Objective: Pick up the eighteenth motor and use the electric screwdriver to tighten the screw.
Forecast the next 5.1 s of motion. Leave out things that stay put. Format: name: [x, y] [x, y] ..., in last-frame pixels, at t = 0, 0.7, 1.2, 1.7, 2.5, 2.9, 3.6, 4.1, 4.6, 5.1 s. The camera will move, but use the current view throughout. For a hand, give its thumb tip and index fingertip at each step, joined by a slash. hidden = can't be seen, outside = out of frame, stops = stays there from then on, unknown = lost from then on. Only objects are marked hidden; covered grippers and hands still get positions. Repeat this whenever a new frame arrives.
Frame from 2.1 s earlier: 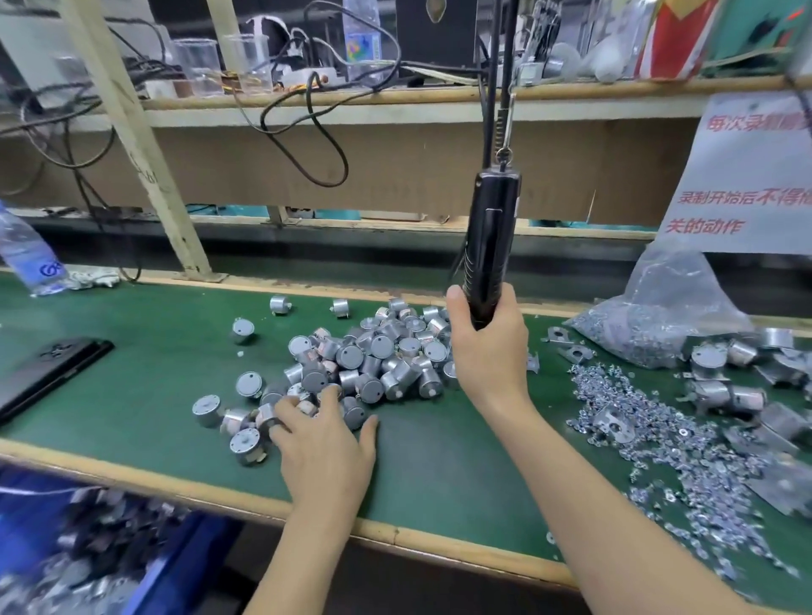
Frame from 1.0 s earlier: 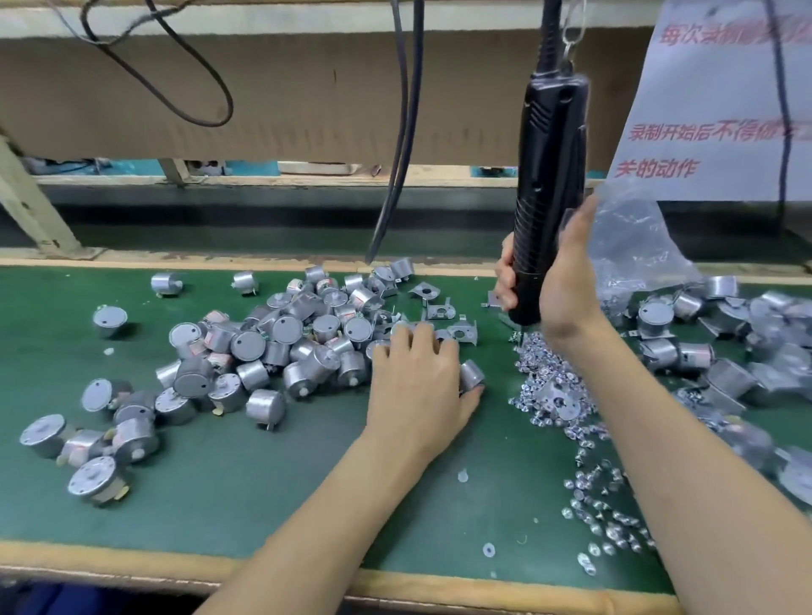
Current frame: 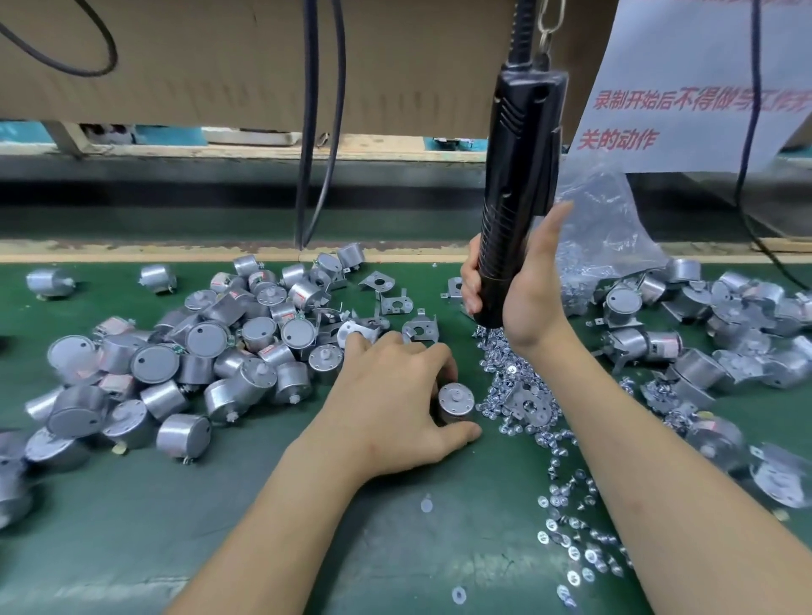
black electric screwdriver: [518, 194] [522, 193] [507, 204] [495, 210] [504, 212] [497, 211] [508, 210] stops
flat metal mounting bracket: [420, 330] [420, 330] [420, 330] [420, 330] [420, 330] [420, 330] [426, 331] [433, 340] [440, 374] [452, 383]
left hand: [484, 425]/[449, 382] [466, 412]/[441, 394] [472, 403]/[431, 393] [477, 402]/[431, 394] [450, 324]/[422, 318] [418, 341]/[395, 336] [431, 313]/[429, 330] [428, 356]/[428, 339] [432, 387]/[438, 373] [464, 415]/[459, 374]
right hand: [558, 198]/[467, 264] [564, 199]/[468, 265] [546, 212]/[455, 273] [540, 209]/[452, 284] [546, 210]/[455, 283] [544, 205]/[455, 282] [539, 215]/[460, 284] [538, 219]/[459, 286] [548, 212]/[460, 282] [549, 213]/[458, 279]

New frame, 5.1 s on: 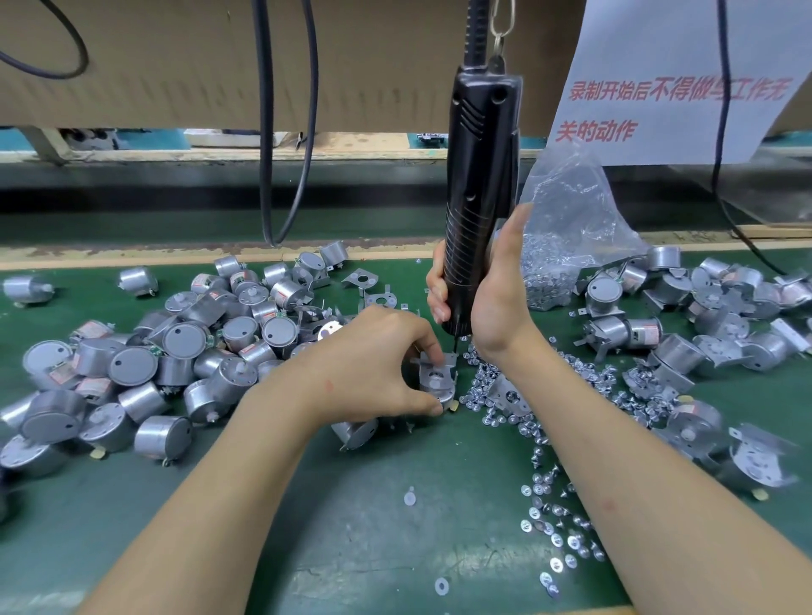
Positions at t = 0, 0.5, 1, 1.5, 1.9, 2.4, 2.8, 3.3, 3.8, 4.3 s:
black electric screwdriver: [480, 199] [516, 161] [526, 145] [508, 154] [494, 159] [485, 170] [474, 176] [472, 180] [464, 184] [464, 188]
left hand: [446, 407]/[440, 366] [443, 393]/[437, 356] [442, 391]/[436, 344] [440, 395]/[438, 358] [441, 393]/[423, 356] [443, 394]/[394, 360] [439, 394]/[393, 365] [446, 394]/[439, 384] [443, 394]/[413, 375] [440, 397]/[405, 378]
right hand: [517, 199]/[435, 270] [552, 181]/[450, 250] [573, 159]/[456, 243] [536, 178]/[435, 261] [527, 182]/[428, 268] [513, 190]/[423, 280] [500, 196]/[418, 288] [500, 201]/[418, 297] [498, 202]/[406, 300] [488, 198]/[409, 306]

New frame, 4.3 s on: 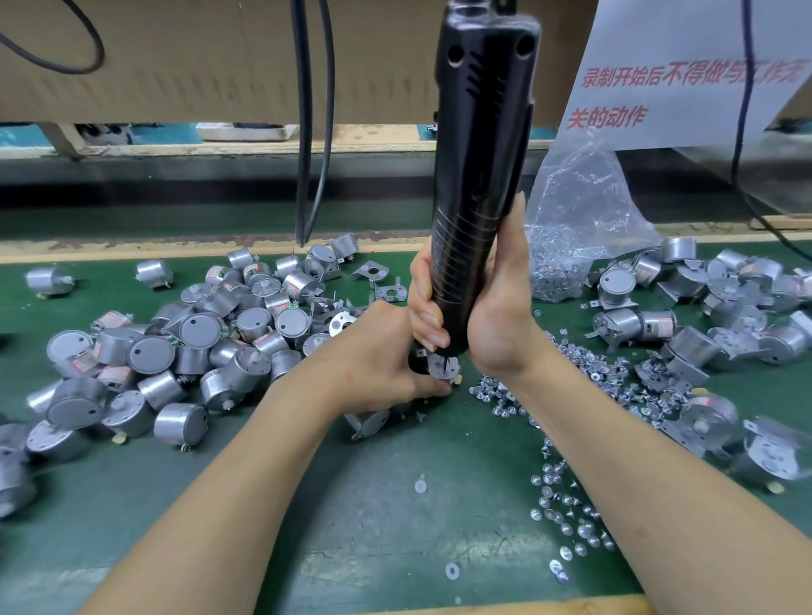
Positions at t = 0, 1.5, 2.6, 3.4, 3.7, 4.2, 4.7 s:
black electric screwdriver: [477, 178] [511, 176] [496, 188] [496, 188] [506, 186] [493, 190] [494, 189]
flat metal mounting bracket: [444, 365] [434, 344] stops
left hand: [450, 388]/[416, 368] [453, 356]/[439, 338] stops
right hand: [501, 187]/[421, 297] [543, 190]/[461, 262] [525, 198]/[450, 266] [526, 197]/[450, 265] [529, 199]/[452, 264] [520, 203]/[444, 267] [522, 202]/[447, 271]

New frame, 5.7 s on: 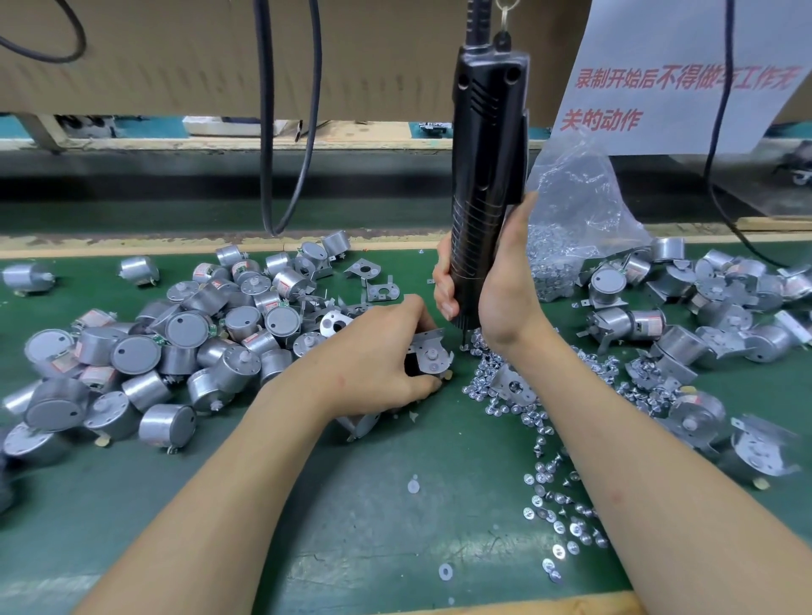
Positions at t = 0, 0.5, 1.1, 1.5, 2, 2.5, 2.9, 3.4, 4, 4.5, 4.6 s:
black electric screwdriver: [487, 184] [504, 162] [501, 143] [467, 145] [460, 149] [456, 156] [450, 157] [454, 157] [448, 107] [358, 84] [358, 84]
small silver motor: [431, 360] [433, 361] [433, 362] [433, 361] [434, 361] [435, 361] [436, 361] [435, 359] [442, 362] [465, 340] [484, 346]
flat metal mounting bracket: [431, 351] [433, 353] [433, 353] [433, 354] [434, 355] [435, 355] [436, 354] [436, 354] [443, 354] [463, 332] [481, 338]
left hand: [445, 377]/[428, 335] [445, 379]/[431, 338] [444, 379]/[430, 339] [444, 377]/[426, 338] [443, 375]/[423, 340] [446, 373]/[421, 340] [448, 372]/[421, 340] [451, 375]/[427, 338] [448, 378]/[444, 345] [460, 357]/[484, 309] [474, 360]/[510, 307]
right hand: [520, 192]/[441, 270] [531, 176]/[446, 255] [530, 164]/[434, 247] [500, 165]/[414, 251] [492, 170]/[411, 255] [485, 173]/[411, 259] [481, 170]/[409, 262] [495, 181]/[407, 262] [454, 185]/[438, 211] [465, 323]/[451, 320] [482, 323]/[466, 324]

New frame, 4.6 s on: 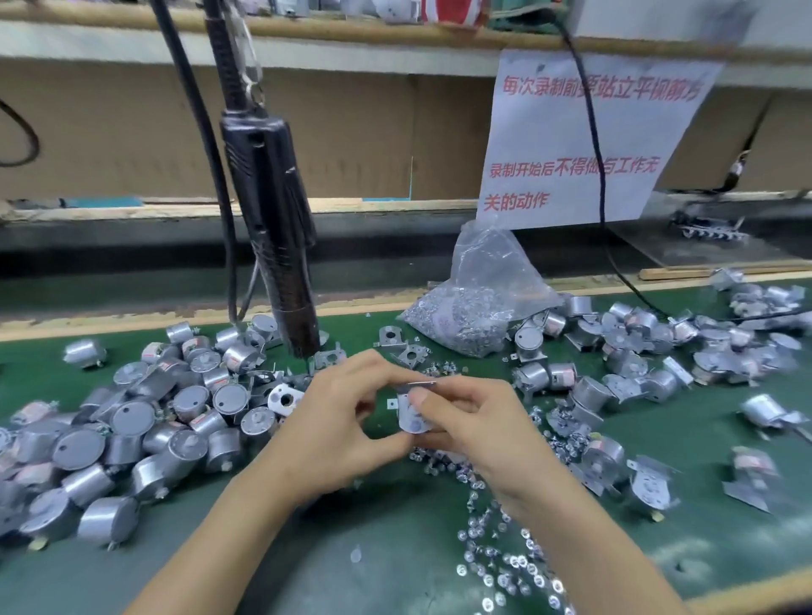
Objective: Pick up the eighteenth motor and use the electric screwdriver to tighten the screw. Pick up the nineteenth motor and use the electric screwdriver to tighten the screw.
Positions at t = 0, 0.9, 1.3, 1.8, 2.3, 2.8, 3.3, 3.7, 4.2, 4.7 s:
black electric screwdriver: [273, 231] [273, 231] [273, 231] [330, 239] [404, 269] [400, 285] [387, 293] [392, 294] stops
small silver motor: [303, 496] [303, 487] [303, 483] [337, 510] [364, 397] [367, 418] stops
left hand: [408, 427]/[433, 380] [362, 461]/[331, 423] [320, 486]/[305, 456] [345, 527]/[356, 481] [381, 398]/[343, 387] [376, 428]/[354, 411] [375, 424]/[349, 413] [376, 424]/[348, 412] [377, 421]/[349, 411] [367, 362]/[336, 370]
right hand: [413, 393]/[398, 396] [316, 337]/[373, 266] [228, 290]/[249, 226] [287, 213]/[317, 266] [433, 224]/[382, 281] [444, 251]/[383, 306] [428, 257]/[371, 313] [425, 255]/[374, 311] stops

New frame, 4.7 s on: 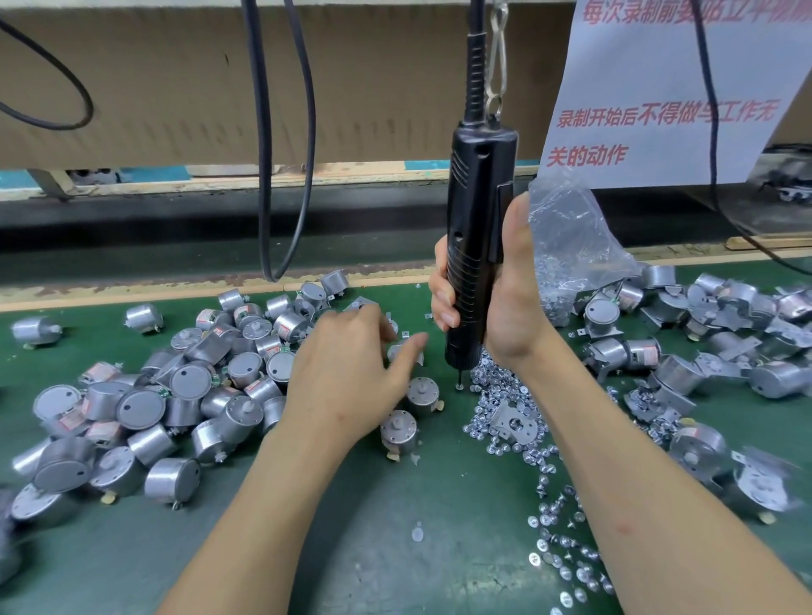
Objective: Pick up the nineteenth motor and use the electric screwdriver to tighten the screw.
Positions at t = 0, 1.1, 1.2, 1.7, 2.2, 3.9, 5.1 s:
black electric screwdriver: [477, 243] [467, 239] [468, 238] [469, 231] [491, 203] [470, 218] hidden
flat metal mounting bracket: [403, 353] [415, 360] [415, 360] [417, 358] [421, 380] [425, 389] [426, 395]
left hand: [425, 333]/[389, 341] [411, 363]/[414, 331] [415, 361]/[415, 333] [420, 362]/[412, 333] [444, 399]/[423, 361] [439, 402]/[417, 375] [437, 406]/[406, 374]
right hand: [515, 201]/[440, 271] [507, 196]/[435, 272] [509, 195]/[434, 268] [509, 190]/[433, 262] [538, 164]/[440, 241] [525, 197]/[417, 269] unknown

